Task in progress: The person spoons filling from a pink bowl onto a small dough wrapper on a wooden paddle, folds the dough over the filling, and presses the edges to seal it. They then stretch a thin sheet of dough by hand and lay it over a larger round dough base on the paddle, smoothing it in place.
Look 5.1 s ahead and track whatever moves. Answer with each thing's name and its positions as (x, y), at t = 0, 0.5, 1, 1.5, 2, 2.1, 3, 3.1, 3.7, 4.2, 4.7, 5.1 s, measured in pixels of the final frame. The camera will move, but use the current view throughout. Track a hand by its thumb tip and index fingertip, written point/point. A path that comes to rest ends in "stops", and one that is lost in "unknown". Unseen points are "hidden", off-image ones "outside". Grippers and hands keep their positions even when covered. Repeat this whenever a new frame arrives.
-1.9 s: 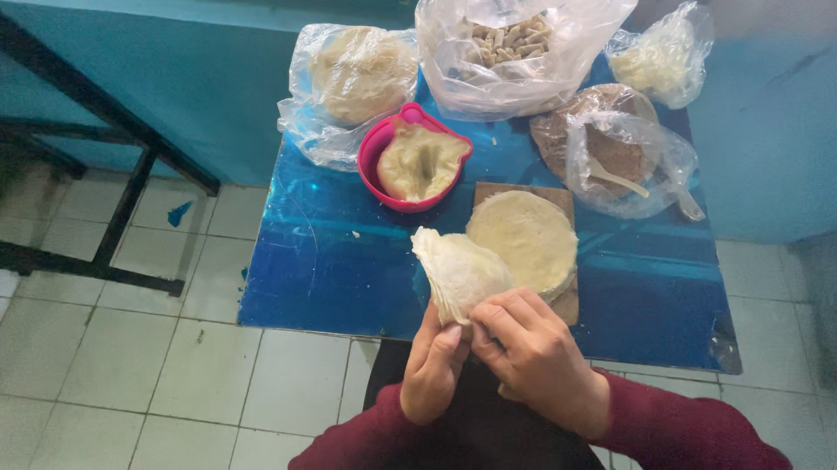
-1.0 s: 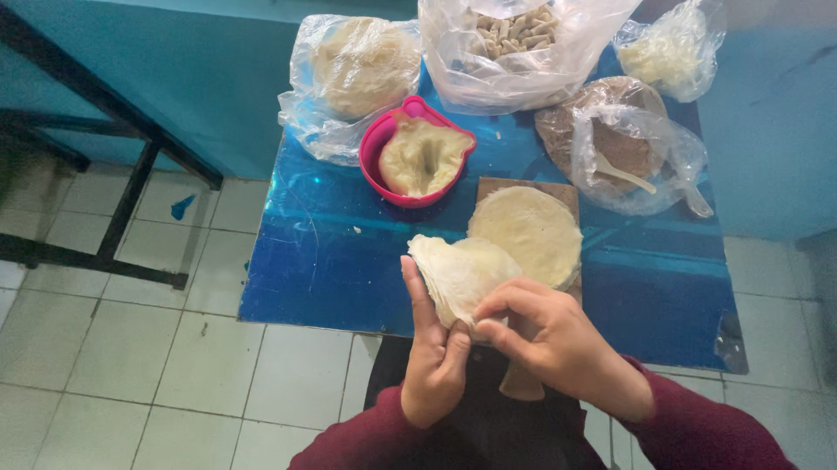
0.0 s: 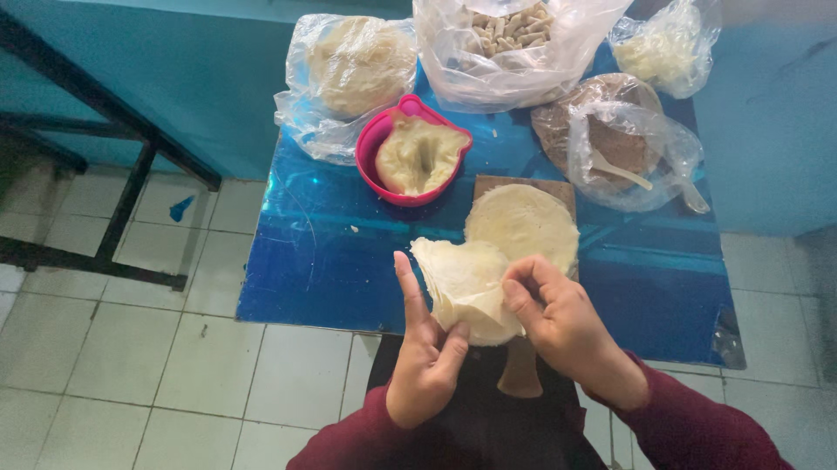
bunch of thin dough wrappers: (455, 282) (461, 302) (439, 358) (367, 345) (371, 339) (379, 337) (460, 276) (458, 276) (468, 289) (443, 313) (363, 302) (369, 301)
thin round dough sheet: (492, 295) (500, 317) (529, 309) (555, 250) (516, 246) (517, 246) (520, 232) (520, 232) (520, 232) (520, 232) hidden hidden
thin round dough sheet: hidden hidden hidden hidden hidden hidden hidden hidden hidden (534, 277) (513, 256) (520, 243)
left hand: (464, 330)/(397, 257) (453, 348)/(419, 251) (383, 366)/(420, 330) (325, 361)/(348, 325) (333, 358)/(354, 317) (340, 357)/(359, 315) (451, 324)/(464, 282) (455, 323)/(460, 283) (459, 336)/(448, 274) (397, 330)/(422, 291) (318, 328)/(336, 285) (330, 328)/(346, 286)
right hand: (506, 291)/(504, 288) (488, 316)/(490, 299) (554, 244)/(541, 259) (550, 217)/(545, 218) (524, 211)/(525, 202) (523, 211)/(525, 201) (477, 324)/(479, 305) (476, 337)/(480, 309) (501, 319)/(496, 315) (554, 230)/(537, 237) (523, 205)/(516, 211) (532, 201)/(532, 196)

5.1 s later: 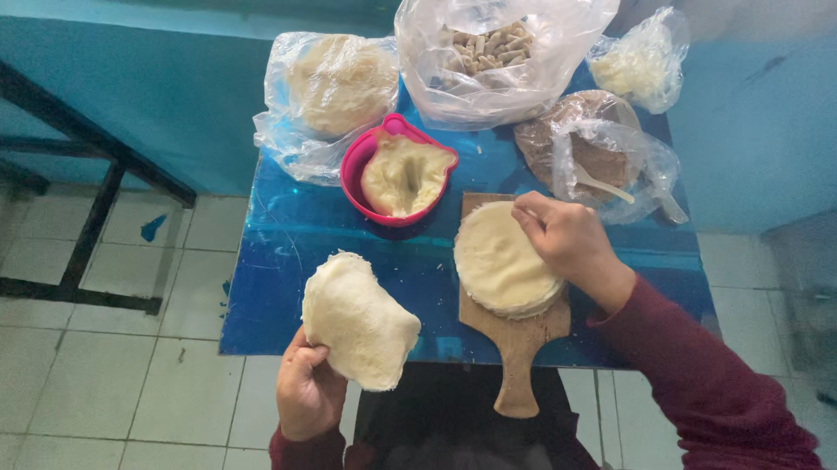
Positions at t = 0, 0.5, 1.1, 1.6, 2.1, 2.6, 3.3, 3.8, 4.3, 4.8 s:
bunch of thin dough wrappers: (357, 320) (405, 311) (445, 274) (452, 275) (456, 288) (450, 311) (325, 324) (208, 309) (388, 149) (445, 154)
thin round dough sheet: hidden hidden hidden hidden (482, 292) (487, 298) (506, 238) (495, 242) (494, 258) (498, 267)
left hand: (318, 350)/(332, 305) (381, 343)/(389, 296) (459, 340)/(435, 277) (462, 336)/(441, 281) (454, 332)/(443, 280) (423, 334)/(437, 290) (282, 351)/(299, 294) (193, 336)/(204, 295) (342, 151)/(356, 107) (411, 157)/(430, 125)
right hand: (517, 214)/(516, 208) (509, 220)/(520, 198) (470, 332)/(469, 318) (472, 334)/(473, 318) (505, 272)/(492, 273) (507, 266)/(490, 272) (536, 196)/(528, 210) (507, 196)/(494, 208) (486, 227)/(480, 220) (518, 248)/(517, 212)

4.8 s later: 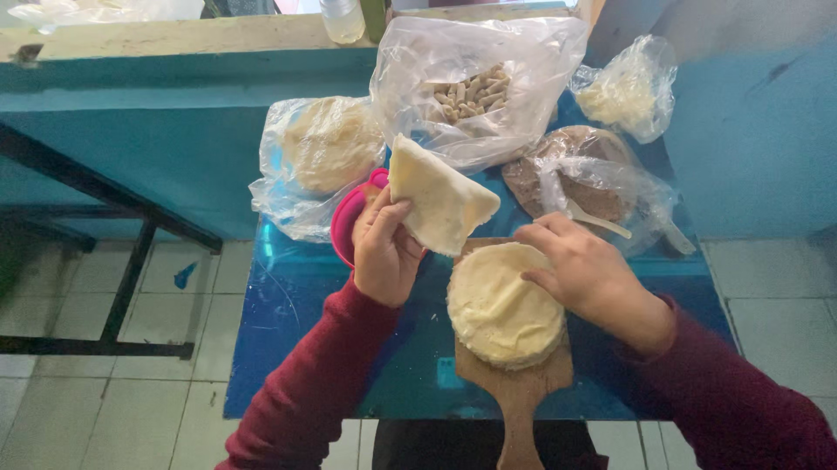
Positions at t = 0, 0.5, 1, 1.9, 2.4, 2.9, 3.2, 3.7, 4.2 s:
bunch of thin dough wrappers: (438, 197) (446, 203) (452, 205) (476, 217) (492, 227) (494, 243) (494, 240) (497, 292) (342, 348)
thin round dough sheet: hidden hidden hidden hidden hidden hidden (522, 229) (533, 264) (552, 283)
left hand: (404, 203)/(421, 170) (409, 212)/(422, 178) (416, 214)/(425, 182) (459, 246)/(463, 195) (489, 264)/(479, 210) (499, 265)/(500, 255) (479, 243)/(484, 241) (456, 277)/(469, 272) (290, 365)/(316, 323)
right hand: (523, 282)/(519, 246) (521, 356)/(523, 346) (512, 260)/(516, 253) (510, 253)/(522, 235) (504, 273)/(508, 256) (505, 265)/(509, 257) (547, 216)/(536, 221) (549, 225)/(534, 233) (573, 220)/(562, 223)

